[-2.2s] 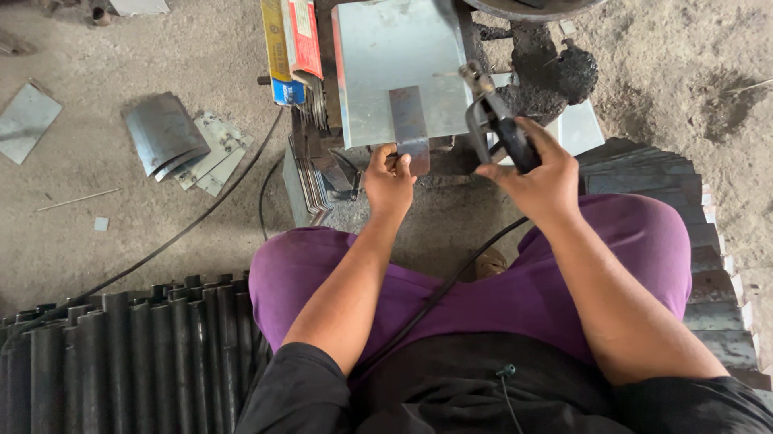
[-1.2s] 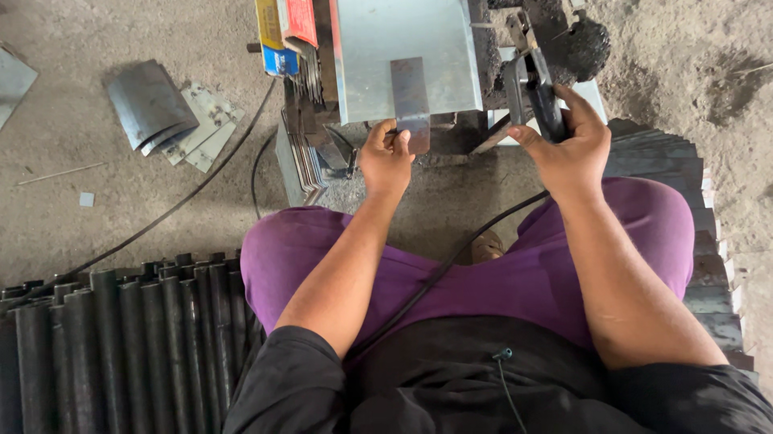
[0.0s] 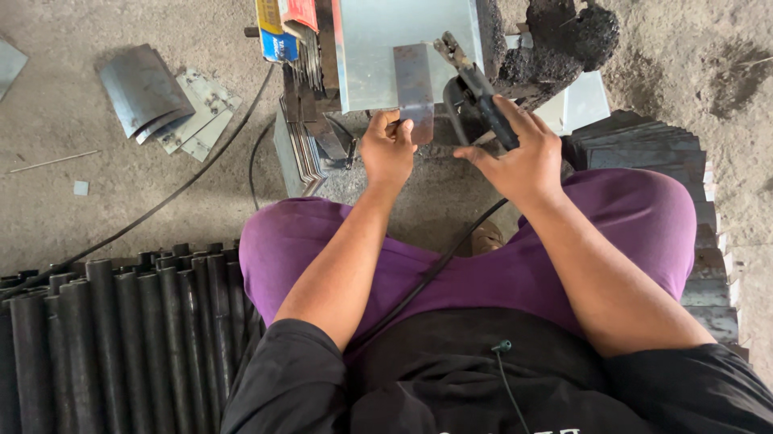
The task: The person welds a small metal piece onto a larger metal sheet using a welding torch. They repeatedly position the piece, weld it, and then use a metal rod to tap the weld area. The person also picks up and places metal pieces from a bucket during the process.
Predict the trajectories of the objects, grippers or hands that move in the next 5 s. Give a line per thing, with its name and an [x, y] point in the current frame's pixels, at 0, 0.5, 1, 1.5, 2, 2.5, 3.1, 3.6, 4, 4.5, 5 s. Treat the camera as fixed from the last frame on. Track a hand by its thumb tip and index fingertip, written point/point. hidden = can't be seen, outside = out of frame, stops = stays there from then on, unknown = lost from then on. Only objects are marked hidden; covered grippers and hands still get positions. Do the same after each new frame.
black welding electrode holder: [478, 94] [530, 72] [474, 93] [483, 91] [491, 89] [497, 90] [496, 95] [495, 93] [493, 97] [516, 88] [577, 63]
right hand: [458, 154]/[501, 96] [493, 126]/[547, 78] [456, 157]/[498, 96] [466, 148]/[509, 91] [469, 144]/[513, 93] [478, 140]/[512, 93] [484, 141]/[513, 99] [477, 147]/[516, 101] [476, 149]/[516, 101] [499, 127]/[538, 87] [570, 111]/[567, 70]

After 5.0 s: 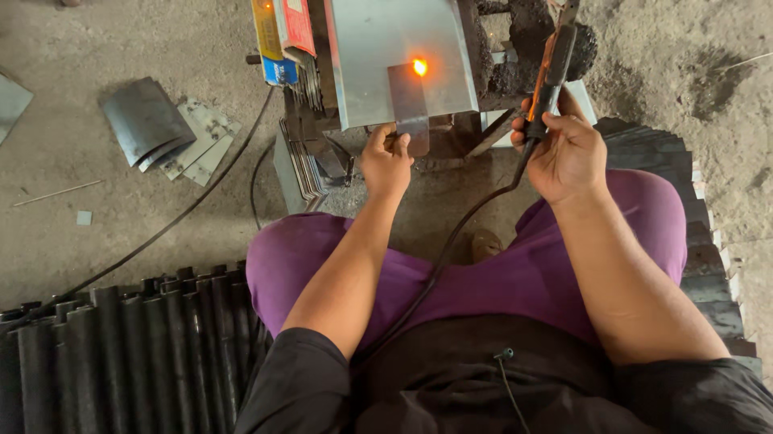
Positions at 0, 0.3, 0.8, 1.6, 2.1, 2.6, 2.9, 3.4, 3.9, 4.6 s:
black welding electrode holder: [551, 72] [508, 87] [476, 102] [482, 100] [505, 91] [422, 157] [413, 141] [401, 164] [409, 163] [393, 172]
left hand: [406, 136]/[399, 126] [405, 137]/[399, 125] [405, 136]/[397, 125] [406, 137]/[401, 126] [409, 136]/[399, 129] [414, 183]/[407, 157] [398, 161]/[393, 153] [399, 156]/[396, 156] [427, 152]/[418, 160] [419, 147]/[415, 152]
right hand: [548, 117]/[543, 80] [505, 135]/[514, 94] [485, 142]/[496, 104] [494, 140]/[507, 104] [515, 130]/[501, 98] [436, 189]/[426, 154] [419, 194]/[406, 162] [411, 209]/[396, 175] [417, 207]/[401, 179] [399, 204]/[392, 188]

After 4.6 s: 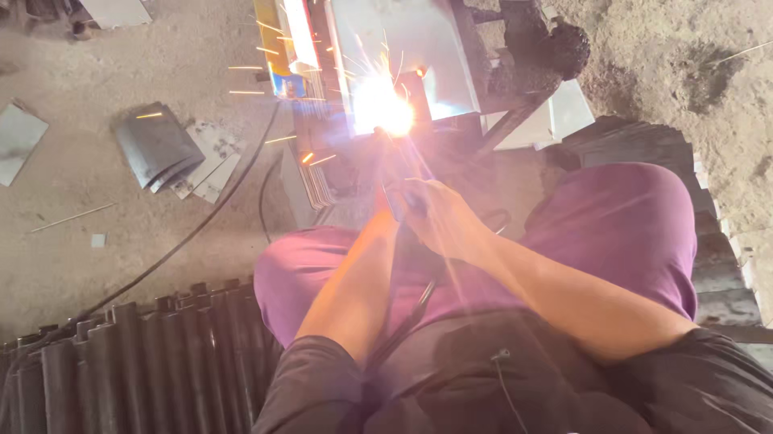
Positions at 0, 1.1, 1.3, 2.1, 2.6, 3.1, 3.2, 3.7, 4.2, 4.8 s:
black welding electrode holder: [396, 178] [399, 162] [401, 160] [395, 159] [400, 163] [398, 161] [398, 158] [398, 163] [397, 157] [402, 160]
left hand: [419, 155]/[416, 160] [421, 157]/[417, 163] [399, 154]/[408, 157] stops
right hand: [404, 210]/[396, 195] [407, 206]/[393, 182] [406, 203]/[394, 184] [403, 201]/[392, 180] [405, 201]/[395, 181] [403, 201]/[392, 181] [405, 201]/[393, 181] [405, 200]/[392, 179] [405, 202]/[391, 181] [408, 197]/[397, 178]

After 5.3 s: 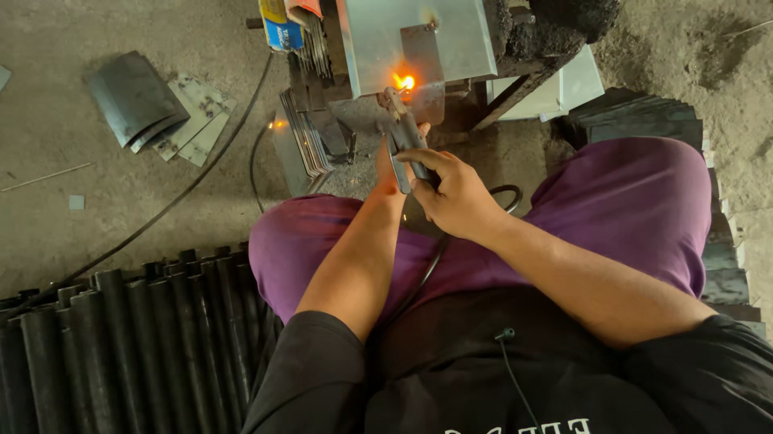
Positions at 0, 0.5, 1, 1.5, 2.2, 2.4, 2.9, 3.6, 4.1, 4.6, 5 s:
black welding electrode holder: [405, 133] [404, 129] [589, 72] [507, 118] [494, 117] [493, 118] [491, 121] [491, 116] [495, 115] [494, 119] [494, 122]
left hand: [397, 127]/[409, 124] [402, 123]/[417, 125] [440, 132]/[415, 147] [440, 134]/[416, 147] [436, 134]/[413, 144] [445, 130]/[422, 125] [443, 189]/[423, 167] [448, 194]/[429, 188] [450, 195]/[434, 187] [446, 192]/[425, 181] [445, 192]/[423, 180]
right hand: [410, 182]/[397, 157] [407, 188]/[405, 141] [613, 78]/[580, 59] [494, 160]/[521, 113] [483, 163]/[511, 114] [491, 158]/[504, 119] [479, 160]/[509, 106] [477, 164]/[505, 110] [478, 165]/[514, 106] [480, 163]/[505, 115] [479, 162]/[502, 113]

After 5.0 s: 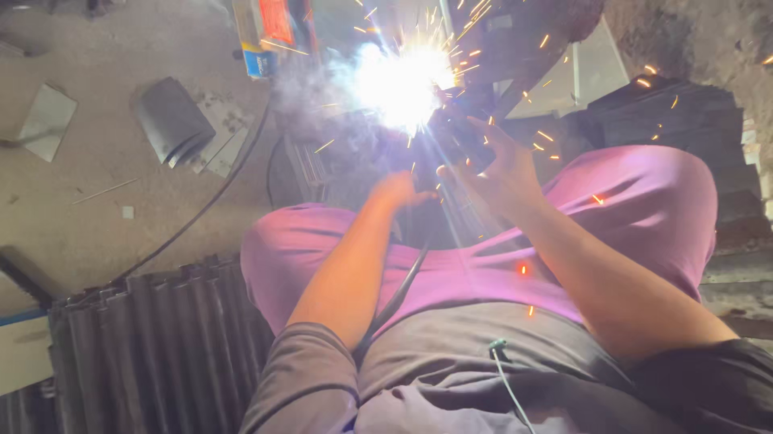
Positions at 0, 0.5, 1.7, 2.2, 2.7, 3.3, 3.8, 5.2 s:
black welding electrode holder: [459, 133] hidden [472, 139] [476, 110] [384, 118] [372, 119] [377, 114] [381, 121]
left hand: [434, 198]/[414, 187] [434, 204]/[415, 189] [440, 212]/[422, 182] [441, 215]/[421, 180] [446, 218]/[446, 192] [448, 214]/[453, 197] [448, 216]/[448, 201] [453, 217]/[449, 208]
right hand: [445, 173]/[468, 123] [448, 168]/[470, 123] [466, 167]/[469, 136] [480, 160]/[496, 108] [401, 182]/[380, 152] [383, 178]/[363, 152] [394, 174]/[377, 150] [396, 155]/[393, 151]

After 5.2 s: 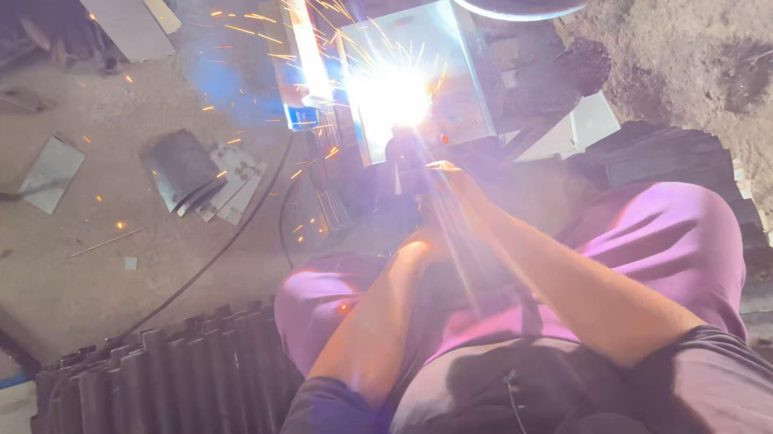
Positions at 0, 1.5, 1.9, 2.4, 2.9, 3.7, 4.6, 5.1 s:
black welding electrode holder: [407, 154] [447, 98] [525, 135] [587, 135] [594, 95] [520, 124] [613, 117] [622, 112]
long welding rod: hidden hidden hidden hidden hidden [278, 227] [461, 244] [494, 184]
left hand: [472, 244]/[466, 236] [469, 249]/[459, 230] [468, 246]/[451, 215] [358, 175]/[351, 182] [305, 157]/[302, 162] [255, 300]/[253, 307] [475, 224]/[476, 200] [501, 175]/[494, 149]
right hand: [422, 185]/[418, 182] [467, 146]/[459, 116] [564, 138]/[525, 131] [563, 180]/[583, 117] [569, 124]/[594, 102] [514, 154]/[525, 126] [609, 122]/[601, 122] [618, 120]/[610, 117]

